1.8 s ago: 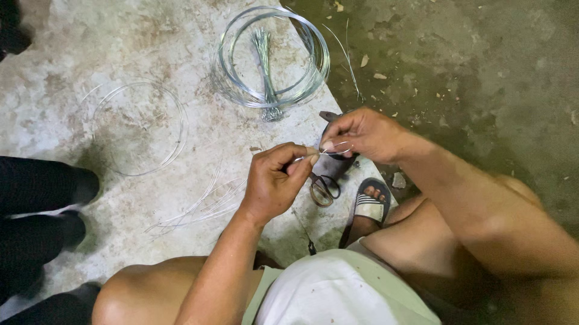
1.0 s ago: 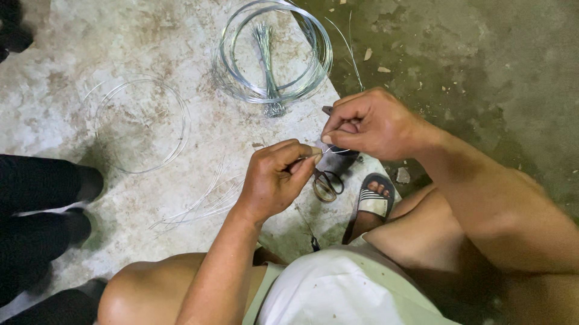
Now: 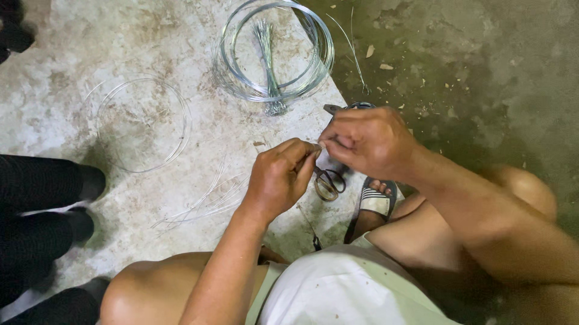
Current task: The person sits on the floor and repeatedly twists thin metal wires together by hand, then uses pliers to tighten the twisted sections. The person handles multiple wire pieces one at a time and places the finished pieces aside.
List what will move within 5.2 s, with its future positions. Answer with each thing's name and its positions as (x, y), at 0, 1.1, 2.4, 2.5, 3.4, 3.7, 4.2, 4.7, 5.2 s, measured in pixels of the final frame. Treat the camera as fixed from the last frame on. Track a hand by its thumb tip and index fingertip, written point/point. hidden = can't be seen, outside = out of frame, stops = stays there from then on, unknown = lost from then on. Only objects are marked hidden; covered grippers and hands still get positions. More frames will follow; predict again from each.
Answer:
thin silver wire piece: (321, 147) (317, 141) (316, 147) (317, 149) (317, 148) (317, 148) (331, 160) (319, 147) (322, 147)
left hand: (315, 156)/(315, 152) (309, 146)/(306, 144) (310, 151)/(307, 157) (312, 151)/(305, 153) (314, 149)/(313, 157) (315, 150)/(312, 158) (325, 169)/(318, 167) (315, 152)/(311, 154) (318, 153)/(313, 153)
right hand: (329, 146)/(328, 141) (325, 146)/(322, 147) (323, 153)/(323, 144) (323, 155)/(324, 146) (324, 155)/(324, 147) (328, 153)/(325, 147) (338, 157)/(340, 165) (325, 155)/(328, 146) (329, 154)/(330, 147)

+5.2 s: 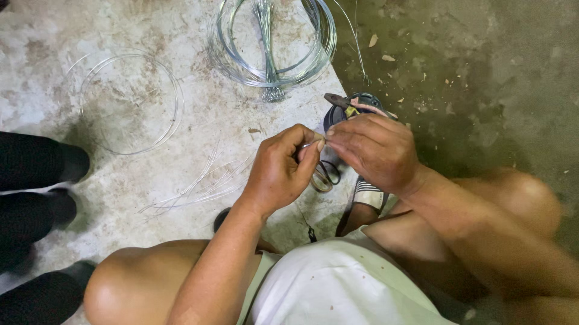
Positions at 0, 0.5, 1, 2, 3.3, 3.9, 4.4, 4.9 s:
thin silver wire piece: (325, 139) (332, 155) (336, 148) (295, 117) (290, 119) (296, 105) (289, 73) (328, 43)
pliers with pink and yellow handles: (352, 107) (352, 107) (352, 107) (352, 107) (352, 107) (344, 119) (363, 100) (336, 129)
left hand: (320, 144)/(315, 144) (326, 162)/(316, 161) (322, 158)/(323, 152) (311, 147)/(314, 143) (287, 147)/(288, 147) (286, 146)/(289, 146) (274, 113)/(280, 115) (281, 110)/(284, 118)
right hand: (331, 146)/(334, 139) (338, 162)/(342, 154) (353, 147)/(356, 154) (321, 148)/(320, 149) (321, 146)/(328, 124) (367, 135)/(369, 115) (358, 128)/(351, 114) (338, 156)/(327, 151)

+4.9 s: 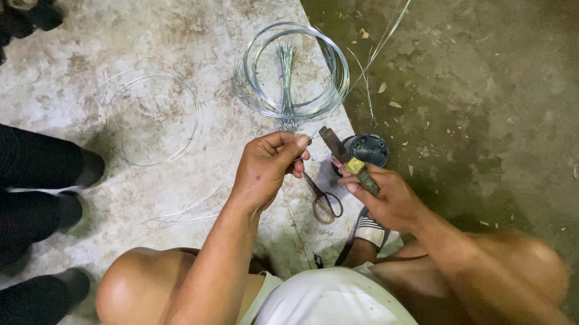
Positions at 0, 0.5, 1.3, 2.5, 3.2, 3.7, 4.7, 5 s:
thin silver wire piece: (351, 90) (346, 106) (315, 119) (337, 101) (339, 103) (336, 103) (325, 102) (322, 102)
pliers with pink and yellow handles: (351, 162) (346, 166) (341, 163) (341, 167) (343, 167) (342, 166) (336, 166) (336, 167)
right hand: (350, 187)/(340, 182) (348, 187)/(340, 171) (344, 184)/(343, 177) (342, 187)/(333, 170) (343, 190)/(338, 185) (342, 186)/(335, 169) (342, 186)/(343, 179) (341, 186)/(343, 181)

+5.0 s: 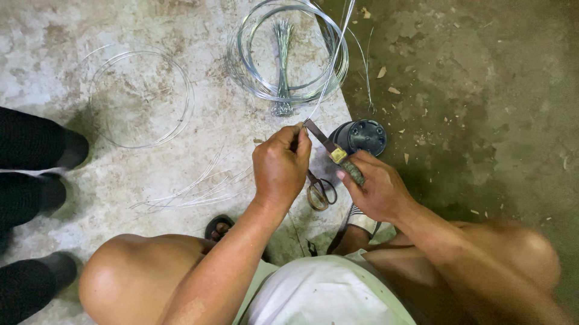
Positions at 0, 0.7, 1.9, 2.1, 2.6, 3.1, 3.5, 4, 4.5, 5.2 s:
thin silver wire piece: (327, 83) (325, 80) (317, 95) (327, 99) (346, 104) (339, 126) (307, 123) (283, 112) (330, 96) (381, 77)
pliers with pink and yellow handles: (337, 153) (337, 153) (370, 128) (367, 129) (360, 123) stops
left hand: (305, 130)/(301, 132) (306, 131)/(304, 131) (316, 138)/(317, 134) (323, 142)/(324, 140) (329, 151)/(326, 152) (339, 164)/(333, 155) (324, 147)/(326, 140) (293, 123)/(294, 119) (197, 82)/(206, 85) (265, 166)/(261, 162)
right hand: (341, 173)/(343, 168) (338, 177)/(332, 174) (370, 147)/(381, 136) (366, 150)/(379, 136) (336, 146)/(329, 146) (337, 141)/(333, 150) (332, 154)/(335, 156) (324, 169)/(327, 171) (354, 138)/(353, 137) (393, 107)/(401, 91)

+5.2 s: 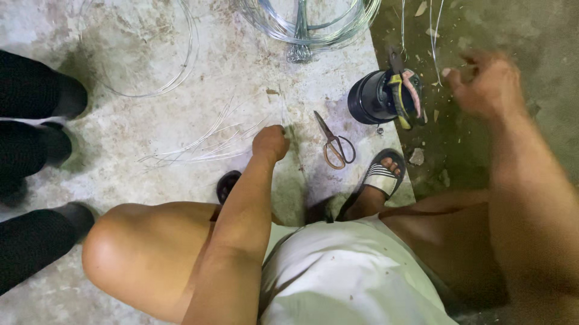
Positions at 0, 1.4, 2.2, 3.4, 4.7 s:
thin silver wire piece: hidden hidden hidden (440, 32) (312, 185)
left hand: (287, 139)/(282, 133) (316, 36)/(314, 36) (333, 29)/(331, 26) (225, 68)/(233, 49) (303, 79)/(311, 72)
right hand: (451, 78)/(464, 59) (374, 150)/(376, 136) (350, 128)/(358, 123) (401, 83)/(414, 53) (327, 173)/(314, 169)

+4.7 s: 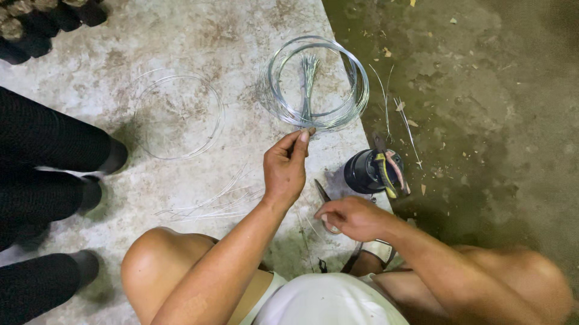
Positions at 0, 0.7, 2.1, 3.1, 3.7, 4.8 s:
thin silver wire piece: (315, 226) (336, 158) (324, 173) (340, 159) (350, 175) (332, 168)
left hand: (306, 135)/(313, 131) (327, 151)/(331, 148) (230, 139)/(243, 146) (240, 132)/(247, 126) (350, 180)/(347, 167) (342, 179)/(342, 177)
right hand: (328, 215)/(317, 212) (342, 163)/(338, 141) (379, 183)/(387, 178) (388, 171)/(390, 169) (352, 180)/(351, 180) (349, 186)/(346, 186)

